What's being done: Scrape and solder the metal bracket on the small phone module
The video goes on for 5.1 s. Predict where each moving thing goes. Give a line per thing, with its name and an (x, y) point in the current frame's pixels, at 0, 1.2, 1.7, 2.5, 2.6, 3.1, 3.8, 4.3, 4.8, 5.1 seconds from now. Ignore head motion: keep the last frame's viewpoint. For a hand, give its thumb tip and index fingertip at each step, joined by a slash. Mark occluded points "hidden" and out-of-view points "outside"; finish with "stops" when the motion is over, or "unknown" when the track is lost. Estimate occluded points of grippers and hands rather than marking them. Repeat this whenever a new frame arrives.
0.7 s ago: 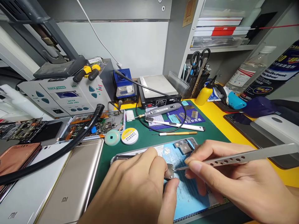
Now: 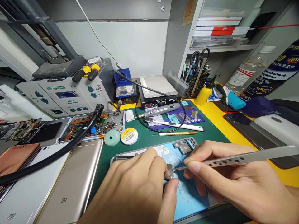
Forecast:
perforated metal tweezers: (237, 160) (240, 167) (235, 176) (233, 180) (233, 181) (232, 177) stops
phone camera module with metal bracket: (169, 172) (166, 168) (167, 164) stops
left hand: (161, 173)/(165, 180) (158, 169)/(160, 175) (160, 165)/(161, 170) stops
right hand: (186, 159)/(191, 177) (189, 171)/(191, 180) (191, 170)/(192, 172) (193, 172)/(187, 175) (193, 174)/(187, 175) (184, 171)/(179, 168) (192, 172)/(187, 173) stops

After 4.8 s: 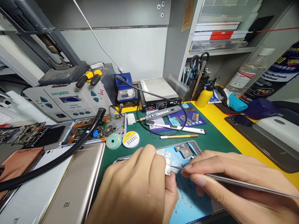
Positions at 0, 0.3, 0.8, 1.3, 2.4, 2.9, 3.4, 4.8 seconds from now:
perforated metal tweezers: (236, 182) (235, 183) (236, 182) (239, 166) (245, 167) (263, 175) (274, 180) (270, 197)
phone camera module with metal bracket: (168, 168) (168, 169) (168, 168) (169, 169) (187, 171) (189, 170) (194, 171) (190, 172)
left hand: (160, 168)/(160, 174) (161, 169)/(161, 175) (161, 169)/(162, 175) (162, 170)/(163, 175) (182, 177)/(189, 173) unknown
right hand: (193, 177)/(189, 179) (194, 177)/(189, 178) (193, 176)/(189, 178) (198, 165)/(194, 170) (195, 157)/(185, 164) (201, 161)/(186, 165) (206, 164)/(196, 176) (200, 172)/(193, 167)

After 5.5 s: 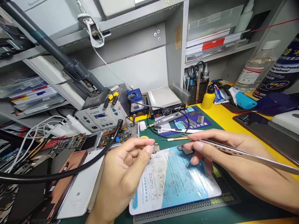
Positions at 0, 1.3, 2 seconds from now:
perforated metal tweezers: (241, 154) (210, 152) (192, 158)
phone camera module with metal bracket: (156, 148) (167, 186) (163, 183)
left hand: (151, 146)/(152, 143) (166, 195)/(169, 185) (164, 199)/(170, 191)
right hand: (193, 143)/(185, 141) (188, 162)/(182, 158) (171, 168)/(170, 164)

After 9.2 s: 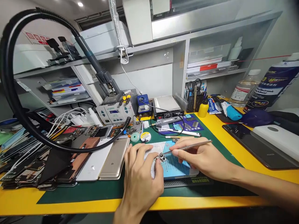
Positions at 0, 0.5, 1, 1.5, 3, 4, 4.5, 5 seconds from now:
perforated metal tweezers: (188, 147) (187, 147) (187, 148) (187, 147) (197, 134) (193, 139) (198, 146) (197, 143)
left hand: (155, 159)/(160, 157) (155, 159)/(159, 155) (155, 163)/(162, 156) (154, 163)/(160, 156) (140, 157)/(138, 146) (159, 142)/(162, 148) (158, 155)/(161, 150) (156, 160)/(159, 154)
right hand: (171, 150)/(170, 156) (170, 150)/(171, 158) (170, 152)/(170, 157) (170, 151)/(170, 156) (187, 129)/(192, 136) (176, 141)/(182, 159) (179, 153)/(181, 166) (182, 148)/(182, 160)

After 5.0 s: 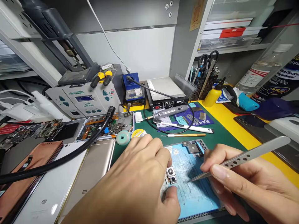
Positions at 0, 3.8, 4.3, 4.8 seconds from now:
phone camera module with metal bracket: (171, 175) (171, 176) (170, 171) (170, 163)
left hand: (162, 182)/(168, 174) (163, 182)/(168, 172) (162, 175)/(167, 172) (162, 165)/(171, 169)

